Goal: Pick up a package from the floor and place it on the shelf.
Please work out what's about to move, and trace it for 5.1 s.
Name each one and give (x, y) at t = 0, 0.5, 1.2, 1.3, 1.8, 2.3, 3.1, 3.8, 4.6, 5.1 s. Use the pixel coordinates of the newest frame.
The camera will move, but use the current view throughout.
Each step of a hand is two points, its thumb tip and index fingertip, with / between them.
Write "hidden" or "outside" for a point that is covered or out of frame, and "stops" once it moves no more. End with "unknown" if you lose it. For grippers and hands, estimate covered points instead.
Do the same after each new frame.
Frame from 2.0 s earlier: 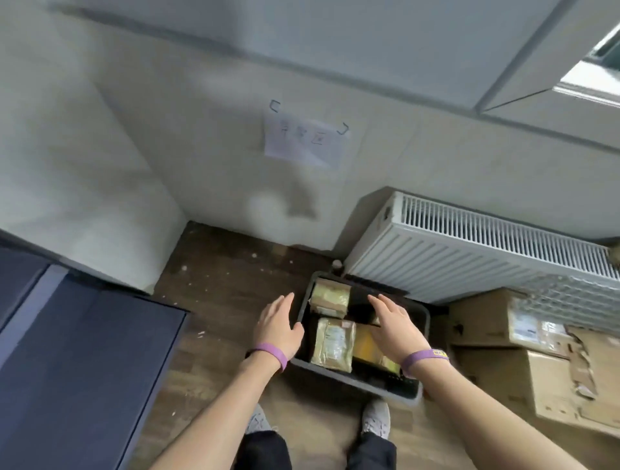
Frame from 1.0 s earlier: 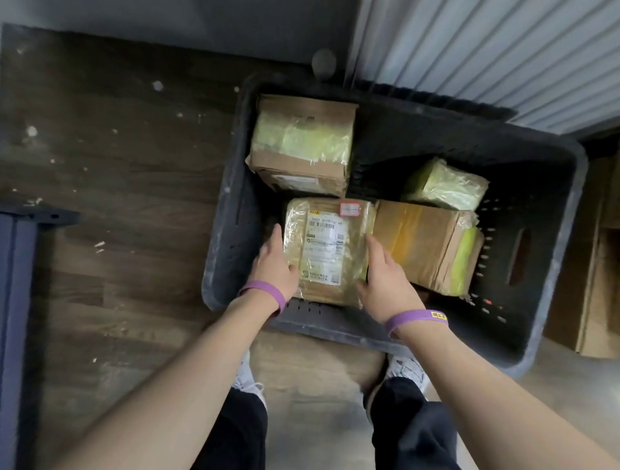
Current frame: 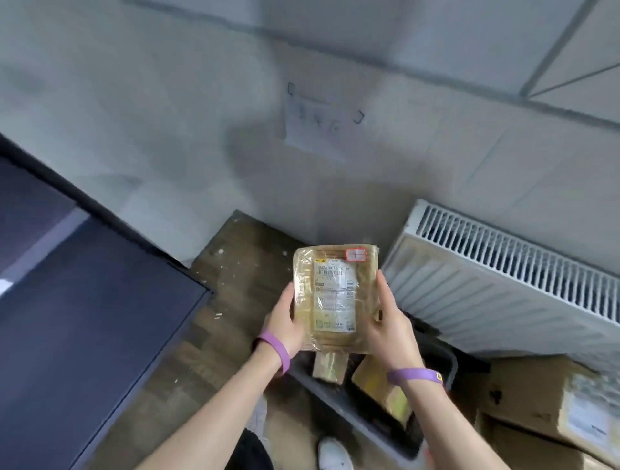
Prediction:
plastic-wrapped yellowish package with white label: (335, 298) outside hidden hidden hidden hidden outside outside outside outside
left hand: (312, 304)/(310, 279) outside unknown
right hand: (362, 310)/(375, 264) outside unknown

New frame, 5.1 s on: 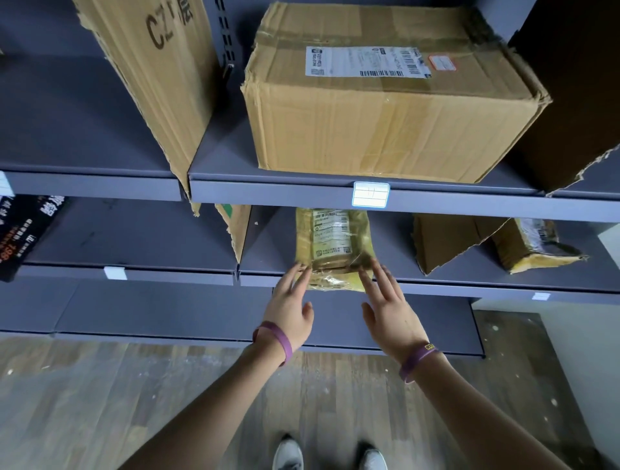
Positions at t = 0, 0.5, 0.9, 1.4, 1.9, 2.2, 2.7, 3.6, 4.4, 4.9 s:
plastic-wrapped yellowish package with white label: (334, 246) (338, 236) (336, 226) stops
left hand: (306, 298)/(310, 263) (313, 277)/(313, 244) (325, 304)/(326, 262) outside outside outside outside outside outside outside
right hand: (368, 300)/(360, 265) (365, 280)/(362, 238) (396, 322)/(403, 277) outside outside outside outside outside outside unknown

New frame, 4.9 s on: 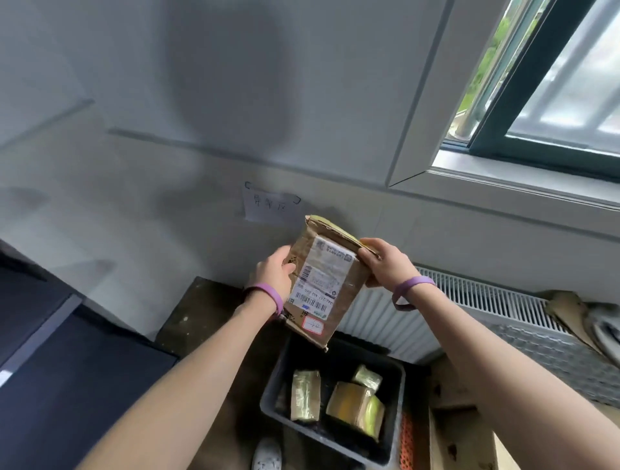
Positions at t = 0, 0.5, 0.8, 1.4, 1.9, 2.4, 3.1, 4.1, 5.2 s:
cardboard box with black print and green tape: (325, 282) (315, 290) (325, 235) (311, 223) (291, 198) (166, 250) hidden hidden hidden
left hand: (290, 262)/(296, 251) (314, 231)/(321, 227) (276, 226)/(241, 194) (280, 234)/(270, 202) (245, 212)/(235, 177) (116, 293)/(61, 244) unknown
right hand: (360, 249)/(358, 243) (322, 262)/(332, 255) (351, 231)/(367, 250) (333, 239)/(345, 208) (317, 221)/(330, 180) (214, 258)/(202, 208) unknown

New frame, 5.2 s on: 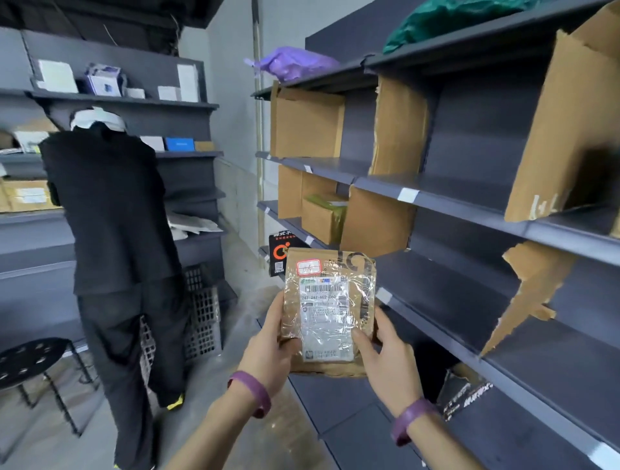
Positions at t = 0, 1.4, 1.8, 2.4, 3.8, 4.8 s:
cardboard box with black print and green tape: (328, 311) (285, 193) (282, 188) (265, 143) (311, 140) (316, 146)
left hand: (296, 342)/(294, 289) (277, 216)/(279, 190) (277, 210)/(279, 184) (264, 156)/(266, 137) (315, 150)/(317, 136) (385, 213)/(396, 192)
right hand: (354, 332)/(362, 303) (306, 215)/(310, 200) (303, 209)/(312, 197) (281, 169)/(294, 147) (328, 164)/(327, 144) (385, 232)/(408, 209)

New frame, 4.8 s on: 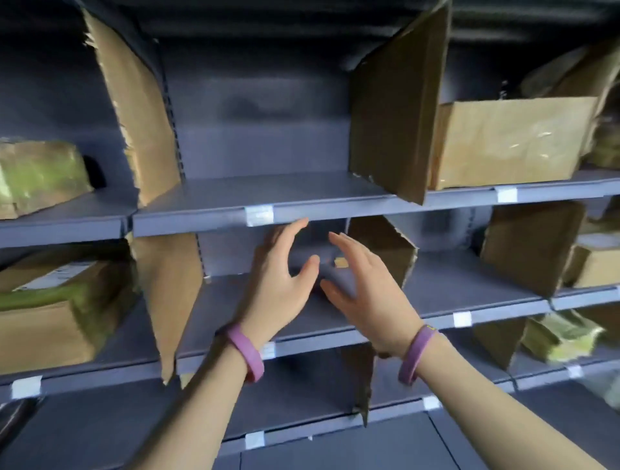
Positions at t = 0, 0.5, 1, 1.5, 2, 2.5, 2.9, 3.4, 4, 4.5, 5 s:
left hand: (315, 255)/(313, 218) outside outside outside outside outside outside outside outside outside outside
right hand: (321, 281)/(328, 233) outside outside outside unknown

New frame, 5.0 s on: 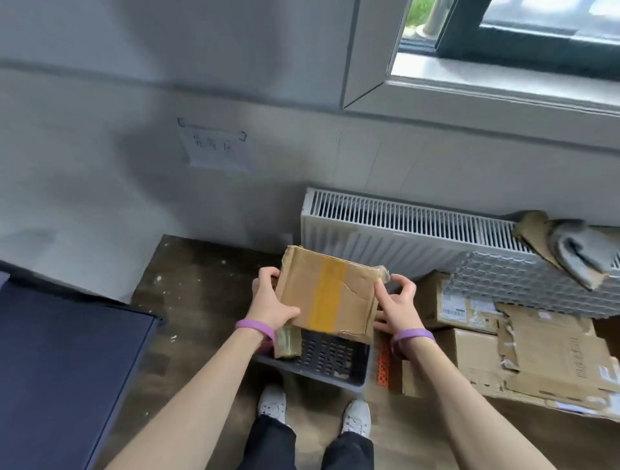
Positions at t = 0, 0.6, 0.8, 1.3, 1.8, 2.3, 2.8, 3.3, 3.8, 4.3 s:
cardboard box with orange tape stripe: (329, 294) (334, 251) (333, 260) (334, 234) (336, 235) (337, 239) (250, 181) (96, 268) outside hidden
left hand: (299, 309)/(283, 274) (293, 263)/(278, 208) (294, 266)/(296, 216) (300, 248)/(274, 194) (294, 212)/(276, 202) (292, 245)/(289, 227) (200, 219)/(210, 207) (60, 371)/(33, 339) outside unknown
right hand: (374, 278)/(387, 274) (379, 267)/(397, 216) (368, 240)/(375, 218) (379, 257)/(395, 205) (384, 211)/(390, 186) (383, 172)/(393, 138) (289, 208)/(277, 183) (138, 285)/(119, 265) outside unknown

